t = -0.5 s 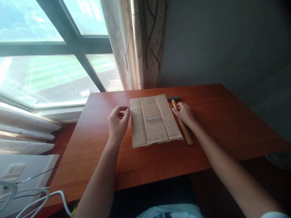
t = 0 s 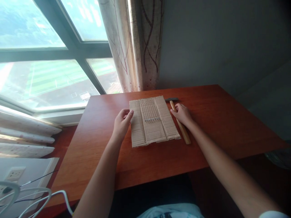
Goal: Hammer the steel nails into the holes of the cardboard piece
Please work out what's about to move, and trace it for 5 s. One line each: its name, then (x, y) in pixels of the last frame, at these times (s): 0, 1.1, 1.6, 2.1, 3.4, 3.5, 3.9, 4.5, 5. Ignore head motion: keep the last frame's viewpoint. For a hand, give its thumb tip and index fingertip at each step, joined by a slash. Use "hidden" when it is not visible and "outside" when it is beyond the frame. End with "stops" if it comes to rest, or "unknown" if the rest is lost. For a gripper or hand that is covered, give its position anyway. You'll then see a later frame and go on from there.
perforated cardboard piece with nails: (153, 120) (154, 120) (178, 114) (193, 106) (193, 102) stops
left hand: (134, 111)/(133, 113) (142, 118)/(144, 118) (167, 115)/(167, 111) (183, 105)/(182, 104) (150, 124)/(153, 122) (149, 126)/(152, 124) stops
right hand: (172, 110)/(174, 110) (166, 115)/(164, 118) (191, 110)/(187, 111) (204, 104)/(201, 104) (142, 113)/(139, 115) (143, 114)/(139, 118) (144, 115)/(139, 121) stops

